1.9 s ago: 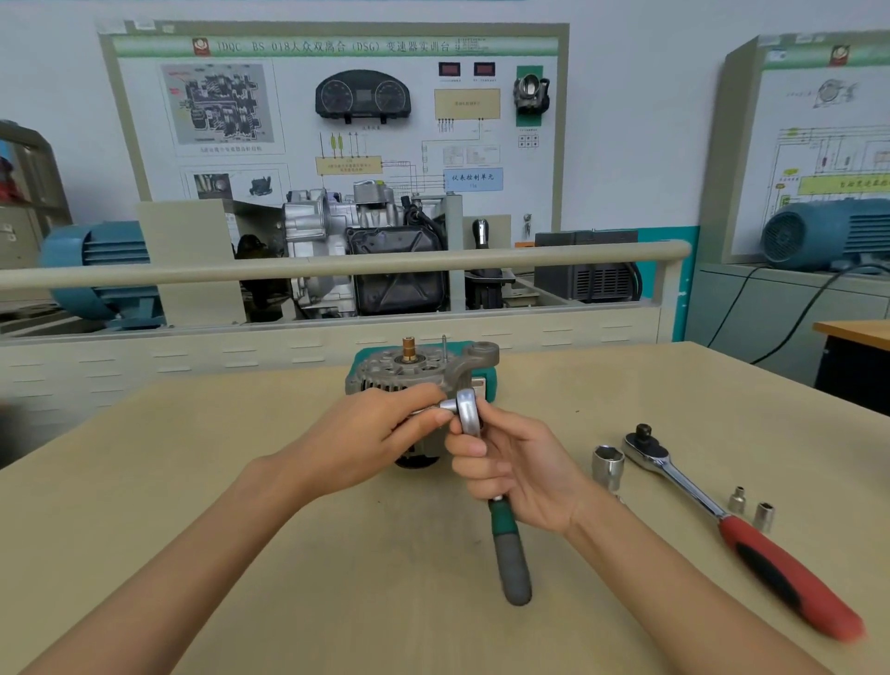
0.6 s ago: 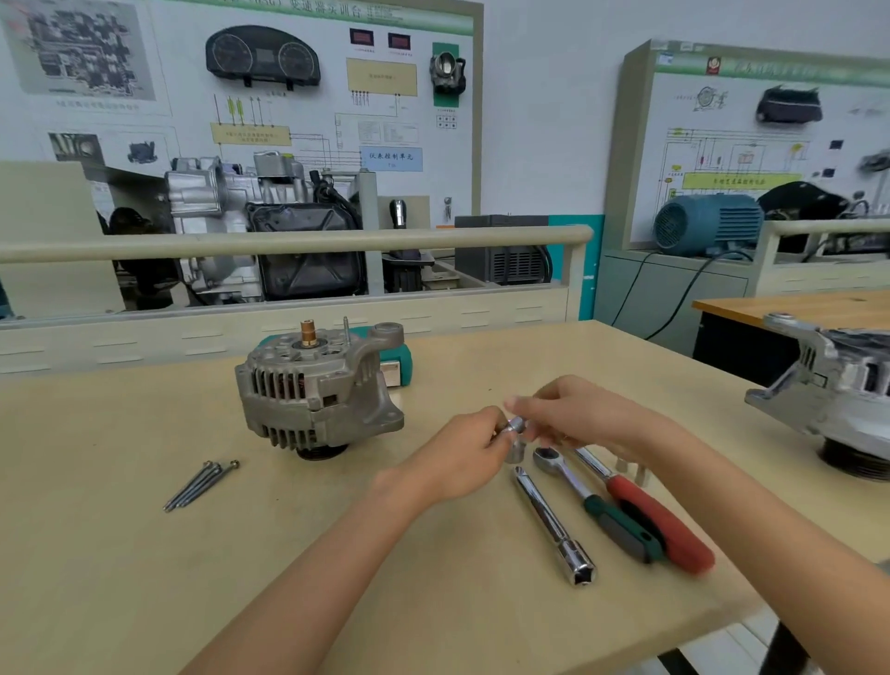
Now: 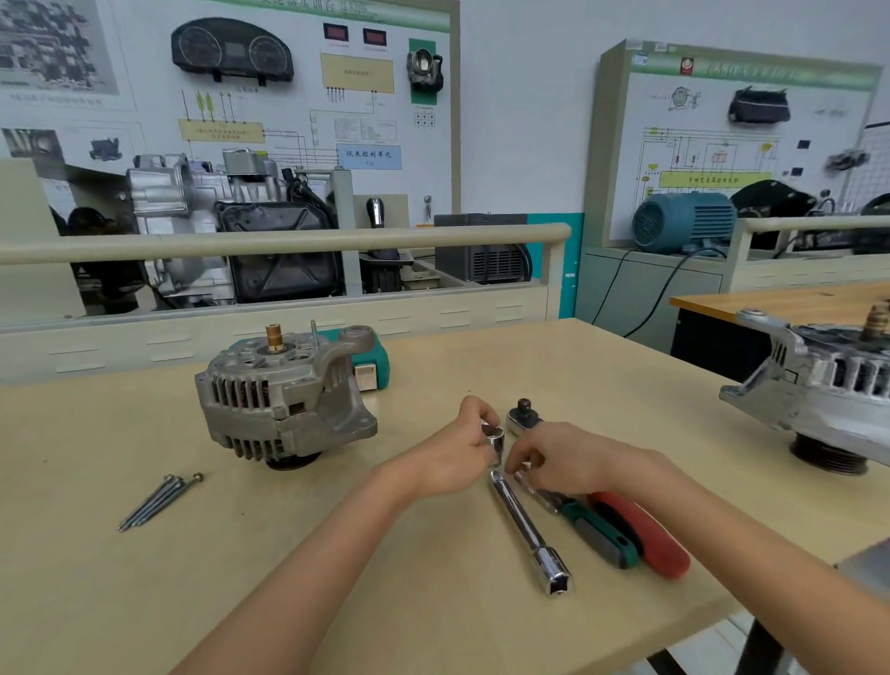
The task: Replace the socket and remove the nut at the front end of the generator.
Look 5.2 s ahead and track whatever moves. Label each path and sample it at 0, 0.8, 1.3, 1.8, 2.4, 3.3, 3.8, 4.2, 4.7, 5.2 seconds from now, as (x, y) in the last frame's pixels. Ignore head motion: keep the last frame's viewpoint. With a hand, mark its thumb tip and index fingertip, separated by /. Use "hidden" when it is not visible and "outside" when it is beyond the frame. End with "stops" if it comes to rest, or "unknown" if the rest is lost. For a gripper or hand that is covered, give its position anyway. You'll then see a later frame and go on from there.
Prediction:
small chrome socket: (485, 433) (497, 421) (506, 463) stops
long chrome extension bar: (528, 530) (528, 530) (528, 530) (521, 538) (381, 479) (269, 486) (271, 507) (287, 524) (289, 503) (286, 498)
large chrome socket: (492, 444) (492, 444) (492, 444) (492, 444) (444, 419) (355, 464) (360, 483) (360, 488) (370, 478) (372, 476)
left hand: (484, 444)/(497, 423) (489, 400)/(504, 372) (479, 442)/(475, 443) (519, 486)/(488, 504) (391, 440)/(386, 457) (321, 480)/(298, 486) (329, 499)/(307, 502) (334, 506)/(317, 512) (314, 493)/(304, 513) (327, 491)/(297, 520)
right hand: (523, 468)/(497, 468) (489, 406)/(494, 415) (506, 452)/(500, 448) (504, 429)/(504, 417) (439, 388)/(445, 414) (358, 430)/(356, 459) (362, 451)/(363, 475) (359, 457)/(362, 480) (367, 452)/(367, 466) (370, 453)/(375, 465)

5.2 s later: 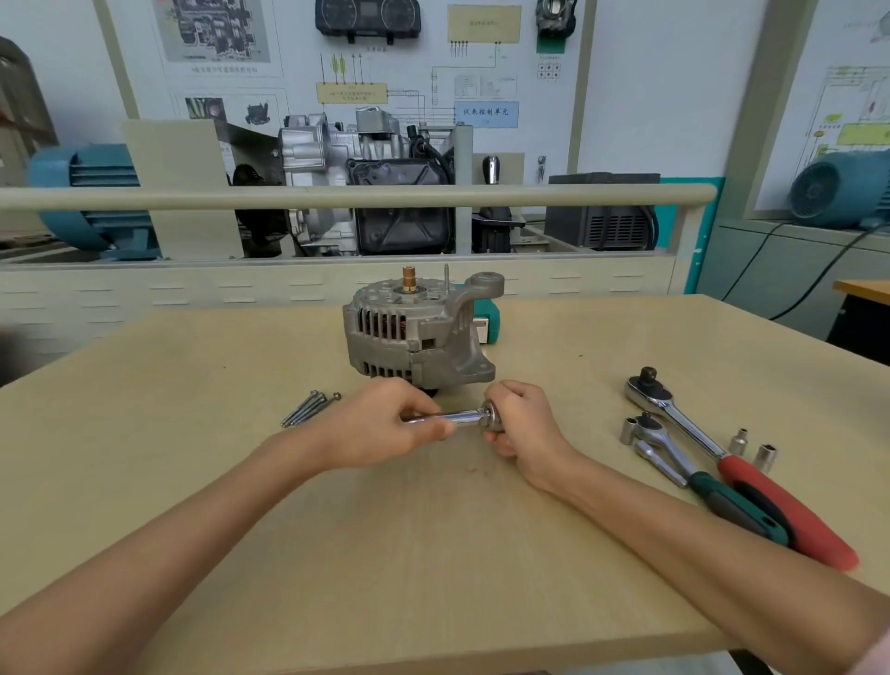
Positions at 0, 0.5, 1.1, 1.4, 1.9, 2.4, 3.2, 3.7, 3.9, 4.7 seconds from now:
long chrome extension bar: (423, 419) (427, 416) (399, 457) (390, 457) (396, 458) (398, 452) (380, 440) (404, 432) (403, 437) (464, 409)
large chrome socket: (492, 416) (494, 415) (482, 413) (473, 410) (482, 416) (481, 413) (465, 436) (481, 424) (478, 433) (509, 371)
left hand: (454, 421)/(425, 442) (456, 418)/(428, 438) (460, 424)/(421, 466) (458, 419)/(413, 457) (468, 424)/(417, 457) (469, 419)/(419, 450) (411, 443)/(401, 446) (426, 441)/(394, 445) (432, 443)/(401, 445) (475, 391)/(468, 415)
right hand: (488, 397)/(495, 407) (489, 398)/(493, 408) (454, 375)/(465, 399) (450, 371)/(456, 394) (453, 380)/(459, 397) (456, 373)/(456, 390) (456, 414)/(457, 432) (473, 401)/(480, 419) (469, 405)/(482, 424) (470, 358)/(455, 385)

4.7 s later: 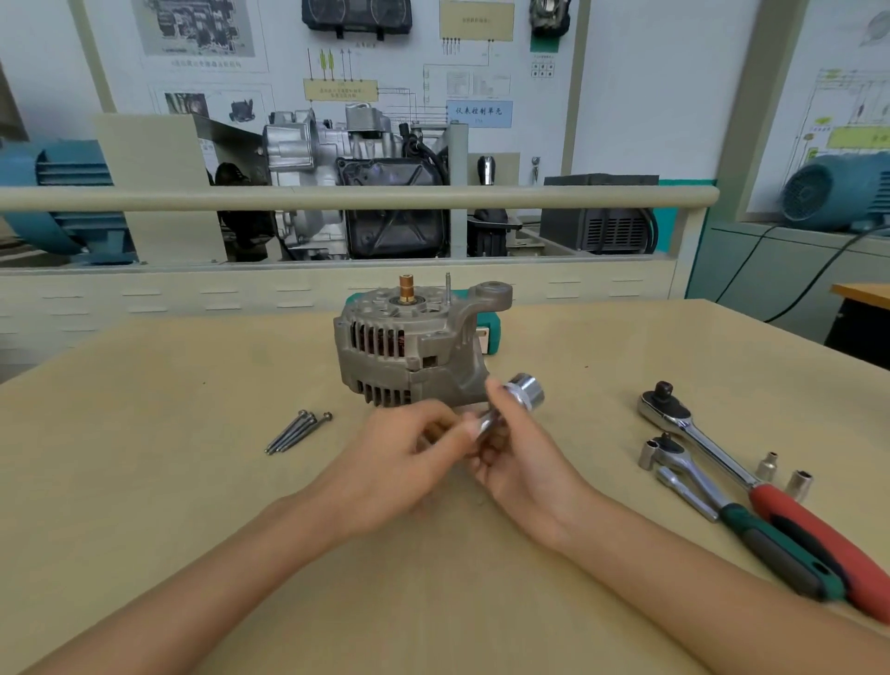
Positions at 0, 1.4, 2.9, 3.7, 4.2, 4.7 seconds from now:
long chrome extension bar: (470, 436) (509, 434) (552, 464) (548, 432) (551, 439) (535, 445)
large chrome socket: (521, 394) (518, 362) (541, 380) (549, 347) (545, 347) (527, 357)
grey generator (alternator): (413, 348) (418, 356) (450, 365) (458, 347) (449, 362) (431, 378)
left hand: (484, 418)/(475, 444) (356, 302)/(410, 315) (436, 279)/(416, 295) (418, 289)/(438, 318) (415, 317)/(413, 309) (354, 361)/(335, 351)
right hand: (477, 378)/(459, 407) (484, 378)/(496, 383) (520, 406)/(522, 410) (514, 343)/(523, 367) (513, 340)/(528, 377) (521, 345)/(508, 377)

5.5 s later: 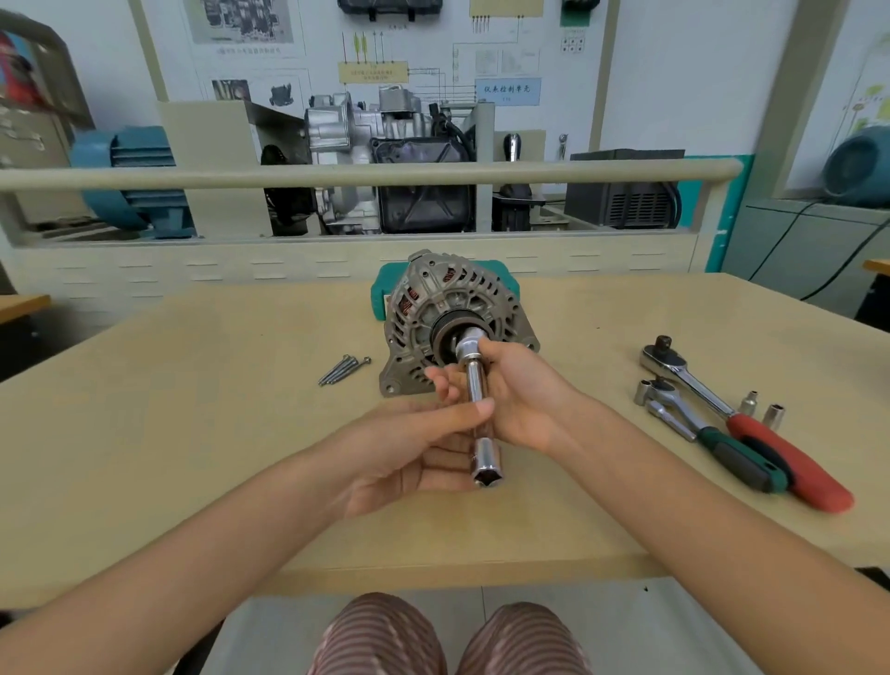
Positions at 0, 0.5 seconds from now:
long chrome extension bar: (481, 420) (497, 408)
left hand: (498, 406)/(493, 430) (491, 355)/(505, 430)

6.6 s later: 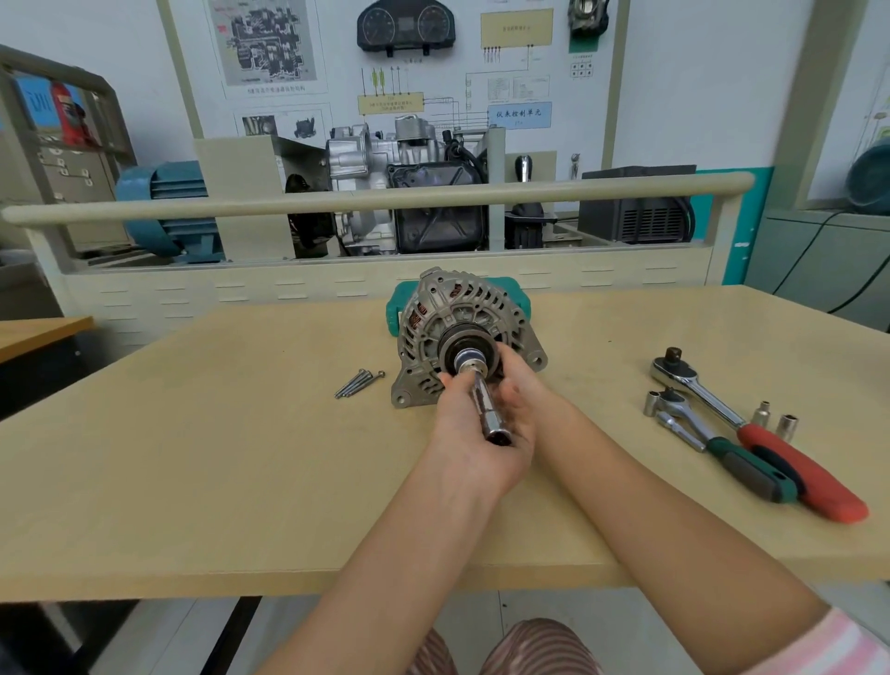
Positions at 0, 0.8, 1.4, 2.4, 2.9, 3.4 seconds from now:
left hand: (484, 364)/(517, 363) (509, 372)/(507, 373) (483, 373)/(509, 375) (470, 377)/(532, 383) (492, 374)/(520, 389) (503, 379)/(508, 386)
right hand: (485, 347)/(455, 369) (474, 341)/(450, 374) (488, 353)/(470, 374) (509, 364)/(486, 387) (479, 341)/(446, 380) (477, 340)/(443, 380)

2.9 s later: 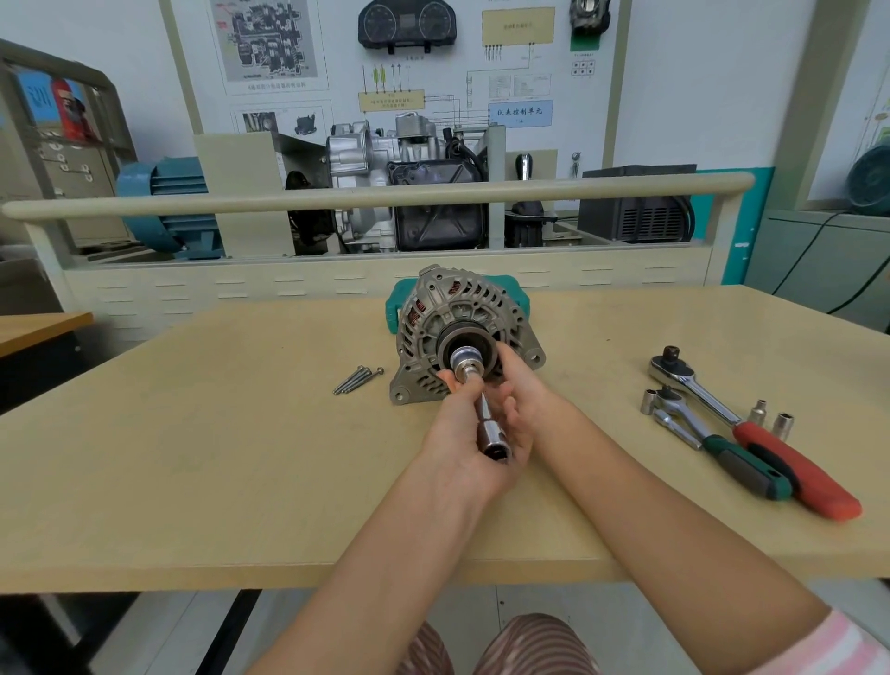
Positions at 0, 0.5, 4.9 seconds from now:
left hand: (489, 371)/(517, 386) (501, 376)/(505, 382) (502, 368)/(509, 368)

